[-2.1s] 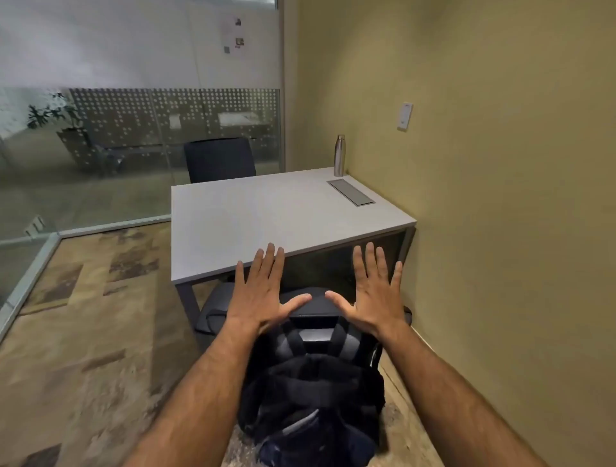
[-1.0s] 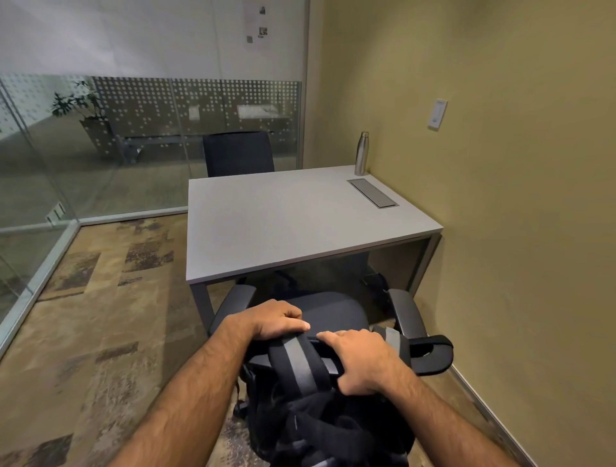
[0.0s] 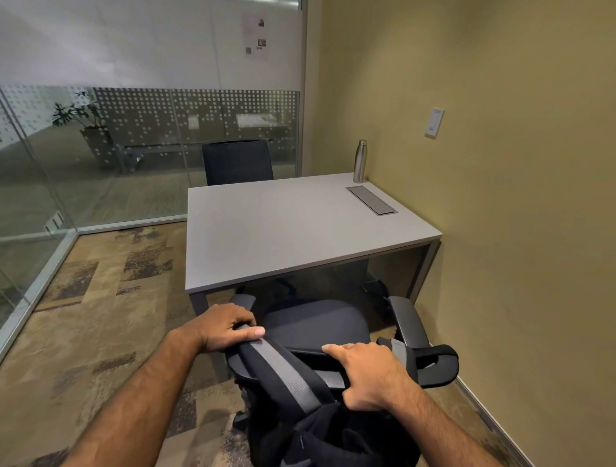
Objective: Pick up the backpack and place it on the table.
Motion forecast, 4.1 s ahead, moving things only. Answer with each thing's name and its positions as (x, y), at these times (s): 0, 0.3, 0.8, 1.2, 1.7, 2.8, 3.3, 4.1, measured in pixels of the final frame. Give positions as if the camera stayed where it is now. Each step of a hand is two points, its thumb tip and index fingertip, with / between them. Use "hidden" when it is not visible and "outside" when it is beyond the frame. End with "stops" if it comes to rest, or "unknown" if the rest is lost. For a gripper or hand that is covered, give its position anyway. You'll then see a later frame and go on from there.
black backpack with grey straps: (327, 431) (327, 439) (345, 444) (376, 454) outside outside (615, 437) (553, 290)
left hand: (264, 331)/(244, 338) (255, 339)/(228, 340) (269, 358)/(235, 366) (318, 386)/(276, 384) (417, 430)/(374, 418) (599, 443)/(568, 440) (611, 382)/(600, 404) (574, 245)/(563, 262)
right hand: (345, 394)/(325, 350) (347, 393)/(328, 352) (372, 334)/(406, 315) (395, 350)/(436, 337) (495, 384)/(501, 369) (588, 333)/(601, 325) outside (561, 295)/(589, 285)

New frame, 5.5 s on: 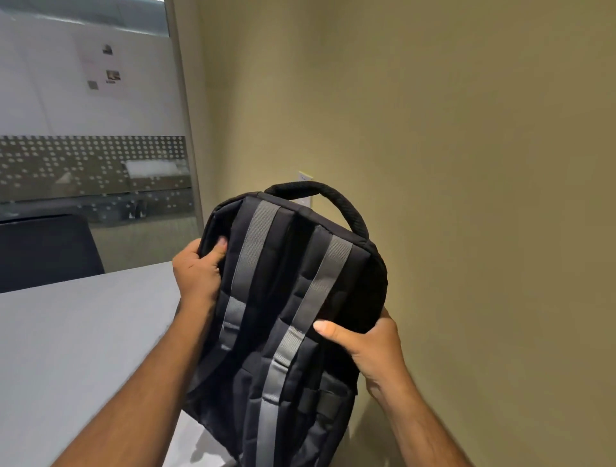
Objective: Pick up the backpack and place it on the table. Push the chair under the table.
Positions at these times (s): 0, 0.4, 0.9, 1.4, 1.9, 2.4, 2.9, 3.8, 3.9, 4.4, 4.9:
black backpack with grey straps: (284, 327) (264, 271) (270, 285) (276, 302) (277, 292) stops
left hand: (223, 237)/(224, 254) (235, 195)/(235, 187) (254, 221)/(253, 210) (255, 236)/(261, 229) (256, 236)/(251, 234) (269, 358)/(245, 316) outside/(158, 416) unknown
right hand: (315, 332)/(343, 295) (275, 249)/(303, 233) (277, 266)/(292, 251) (284, 276)/(310, 267) (288, 280)/(323, 272) (288, 359)/(320, 313) outside/(297, 391) unknown

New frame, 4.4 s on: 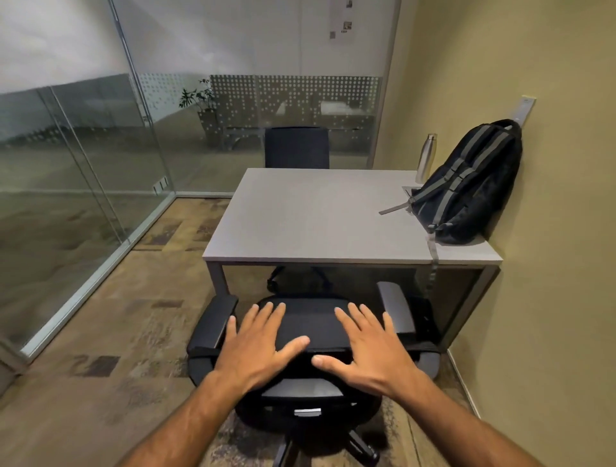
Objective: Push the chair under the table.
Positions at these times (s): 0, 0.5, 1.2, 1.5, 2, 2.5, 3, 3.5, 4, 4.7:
black office chair with armrests: (308, 366) (311, 371) (314, 347) (312, 331) (310, 323) (309, 319) (309, 319) (298, 328) (298, 328) (306, 321)
left hand: (305, 337)/(282, 301) (309, 366)/(285, 341) (311, 329)/(289, 321) (310, 307)/(290, 306) (303, 285)/(285, 282) (301, 277)/(283, 271) (308, 268)/(290, 278) (364, 249)/(348, 247) (382, 267)/(366, 269) (382, 271)/(376, 282)
right hand: (315, 357)/(339, 306) (323, 359)/(346, 338) (319, 324)/(344, 316) (316, 302)/(339, 302) (309, 282)/(333, 285) (306, 272)/(329, 274) (311, 267)/(330, 271) (380, 246)/(386, 261) (391, 274)/(403, 276) (380, 281)/(380, 278)

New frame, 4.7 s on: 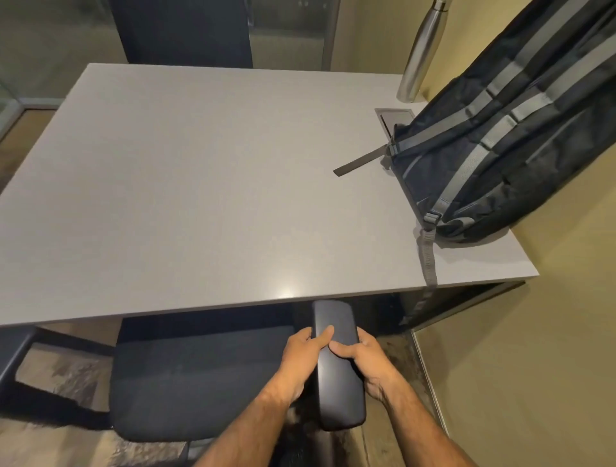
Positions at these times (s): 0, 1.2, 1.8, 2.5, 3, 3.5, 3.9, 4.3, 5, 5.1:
black office chair with armrests: (207, 380) (209, 384) (210, 376) (210, 376) (210, 376) (208, 369) (212, 370) (224, 370) (221, 376) (221, 376)
left hand: (333, 327)/(322, 331) (322, 338)/(317, 348) (252, 342)/(225, 285) outside outside outside/(3, 361) (12, 374)/(18, 370) (38, 386)/(42, 381) (18, 383)/(2, 355) (10, 381)/outside
right hand: (329, 348)/(330, 333) (319, 357)/(327, 342) (254, 335)/(301, 286) outside/(36, 294) outside/(37, 337) outside outside/(8, 378) (16, 407)/(34, 384) (30, 388)/(91, 339) (30, 384)/(92, 327)

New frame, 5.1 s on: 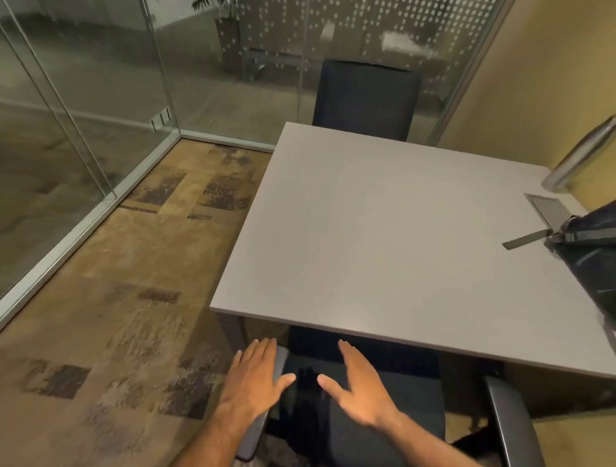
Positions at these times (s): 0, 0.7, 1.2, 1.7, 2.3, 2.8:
black office chair with armrests: (366, 414) (366, 414) (366, 414) (373, 410) (379, 385) (371, 359)
left hand: (293, 366)/(271, 331) outside/(427, 371) outside unknown
right hand: (318, 374)/(341, 338) outside/(542, 417) outside outside outside outside/(602, 449)

